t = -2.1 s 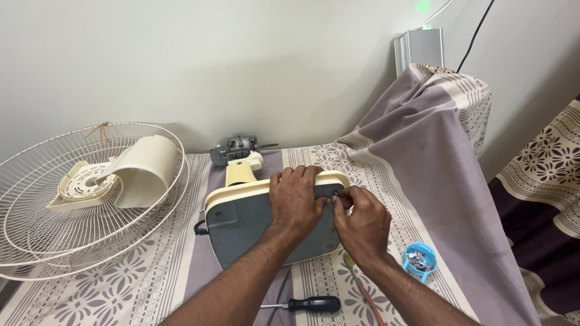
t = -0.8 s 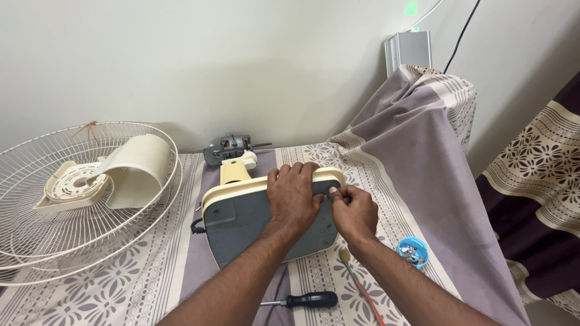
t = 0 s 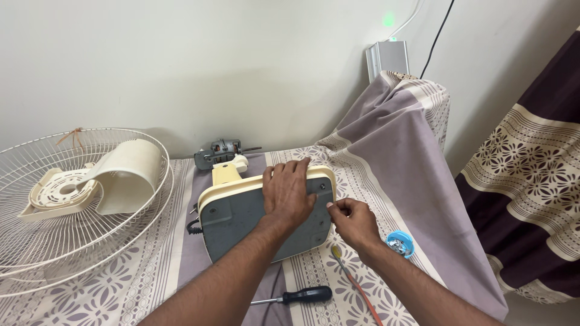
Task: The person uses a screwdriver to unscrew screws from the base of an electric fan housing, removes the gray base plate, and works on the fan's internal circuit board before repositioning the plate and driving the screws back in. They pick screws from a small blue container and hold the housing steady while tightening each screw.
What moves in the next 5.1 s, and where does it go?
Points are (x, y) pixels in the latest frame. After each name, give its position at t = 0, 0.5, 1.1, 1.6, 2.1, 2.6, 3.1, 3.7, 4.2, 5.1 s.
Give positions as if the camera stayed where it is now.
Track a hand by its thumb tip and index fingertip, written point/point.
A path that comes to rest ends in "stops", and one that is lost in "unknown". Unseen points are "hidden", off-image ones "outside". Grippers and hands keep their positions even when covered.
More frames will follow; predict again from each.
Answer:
black-handled screwdriver: (290, 297) (290, 297) (290, 297) (286, 295) (272, 298) (265, 289) (275, 268) (338, 250) (375, 250) (365, 248)
left hand: (315, 199)/(306, 158) (321, 206)/(318, 190) (296, 241)/(289, 235) (283, 282)/(273, 284) (280, 291)/(262, 298) (269, 282)/(249, 290) (285, 263)/(274, 264) (340, 245)/(326, 242) (358, 231)/(342, 222) (356, 232)/(343, 225)
right hand: (329, 205)/(330, 214) (330, 211)/(328, 221) (311, 236)/(314, 234) (299, 279)/(295, 264) (297, 296)/(290, 281) (289, 290)/(281, 277) (302, 279)/(297, 263) (353, 267)/(351, 252) (370, 264)/(375, 243) (365, 264)/(371, 247)

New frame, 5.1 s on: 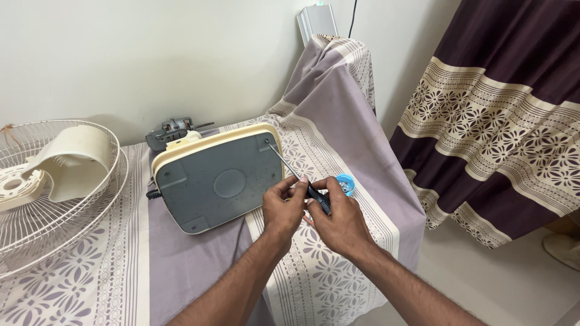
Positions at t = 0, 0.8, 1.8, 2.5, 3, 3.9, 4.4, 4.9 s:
black-handled screwdriver: (304, 183) (305, 172) (307, 173) (307, 174) (305, 175) (307, 173) (308, 173) (311, 172)
left hand: (305, 180)/(296, 178) (303, 167)/(303, 172) (302, 163)/(303, 166) (302, 160)/(305, 163) (303, 164)/(297, 165) (303, 163)/(294, 163) (304, 164)/(301, 163) (307, 163)/(299, 165)
right hand: (312, 202)/(317, 189) (317, 197)/(329, 180) (320, 202)/(328, 183) (337, 183)/(308, 201) (321, 206)/(327, 182) (333, 185)/(312, 197) (327, 210)/(334, 175) (327, 191)/(336, 199)

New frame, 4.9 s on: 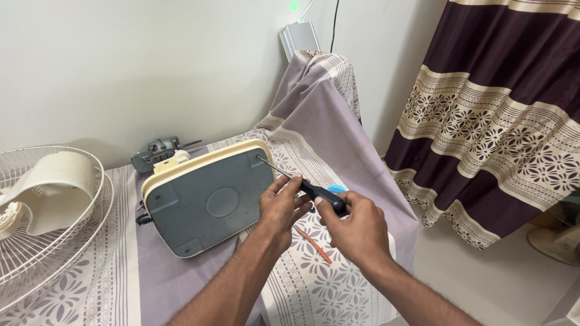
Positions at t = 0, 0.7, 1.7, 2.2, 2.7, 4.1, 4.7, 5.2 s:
right hand: (321, 203)/(330, 210) (337, 188)/(312, 221) (324, 189)/(311, 212) (326, 196)/(304, 217) (316, 219)/(324, 198) (314, 212)/(317, 190) (317, 192)/(308, 215) (327, 186)/(308, 205)

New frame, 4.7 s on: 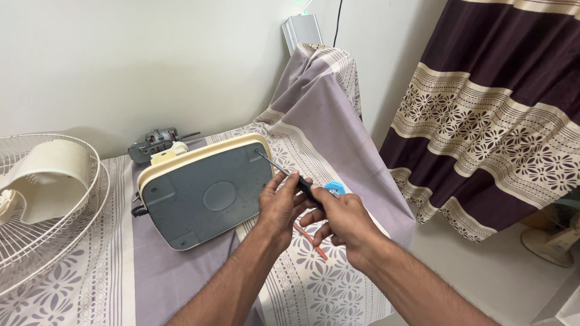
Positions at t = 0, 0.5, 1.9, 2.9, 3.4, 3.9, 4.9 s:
left hand: (295, 173)/(289, 173) (298, 174)/(292, 175) (297, 173)/(297, 173) (298, 167)/(305, 173) (295, 168)/(303, 174) (252, 153)/(232, 127) (244, 159)/(233, 139)
right hand: (315, 188)/(306, 211) (326, 182)/(305, 202) (314, 179)/(308, 199) (309, 182)/(314, 184) (307, 187)/(316, 178) (307, 190)/(314, 183) (308, 187)/(314, 192)

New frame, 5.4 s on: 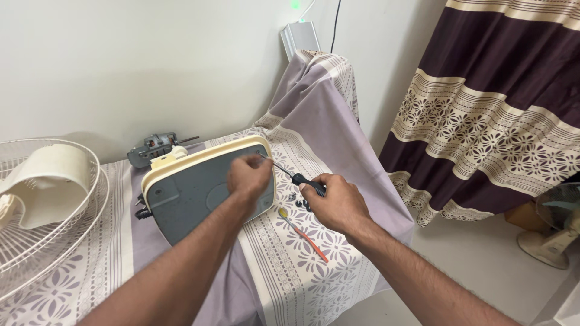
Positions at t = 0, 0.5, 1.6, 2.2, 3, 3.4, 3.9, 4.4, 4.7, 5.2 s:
black-handled screwdriver: (296, 178) (306, 188) (271, 245) (245, 241) (230, 256) (231, 256) (231, 255) (233, 248) stops
left hand: (270, 164)/(262, 161) (286, 177)/(290, 177) (233, 248)/(239, 251) (228, 251)/(232, 256) (229, 269)/(234, 277) (233, 269)/(238, 278) (237, 266)/(238, 279) (262, 232)/(259, 232) (277, 223)/(275, 223) (293, 213)/(291, 212)
right hand: (304, 190)/(311, 193) (310, 200)/(317, 201) (301, 237)/(295, 218) (283, 240)/(277, 223) (274, 254)/(269, 241) (277, 255)/(272, 243) (278, 257)/(276, 231) (285, 226)/(291, 217) (299, 221)/(304, 215) (313, 211)/(316, 205)

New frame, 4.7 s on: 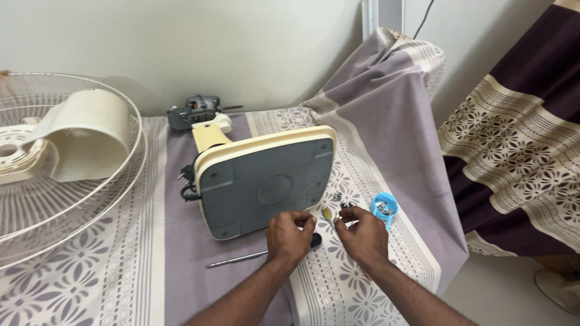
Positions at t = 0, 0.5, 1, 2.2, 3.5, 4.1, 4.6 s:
small black rubber foot with screw: hidden hidden (341, 215) (328, 209) (312, 212) (304, 209) (299, 206)
left hand: (313, 219)/(310, 218) (331, 211)/(327, 209) (334, 214)/(330, 211) (327, 216)/(327, 208) (314, 217)/(309, 211) (304, 213)/(299, 209) (298, 210)/(294, 207)
right hand: (337, 221)/(342, 215) (352, 213)/(355, 207) (347, 214)/(348, 208) (332, 214)/(333, 211) (318, 217)/(315, 209) (311, 211)/(308, 204) (306, 210)/(304, 204)

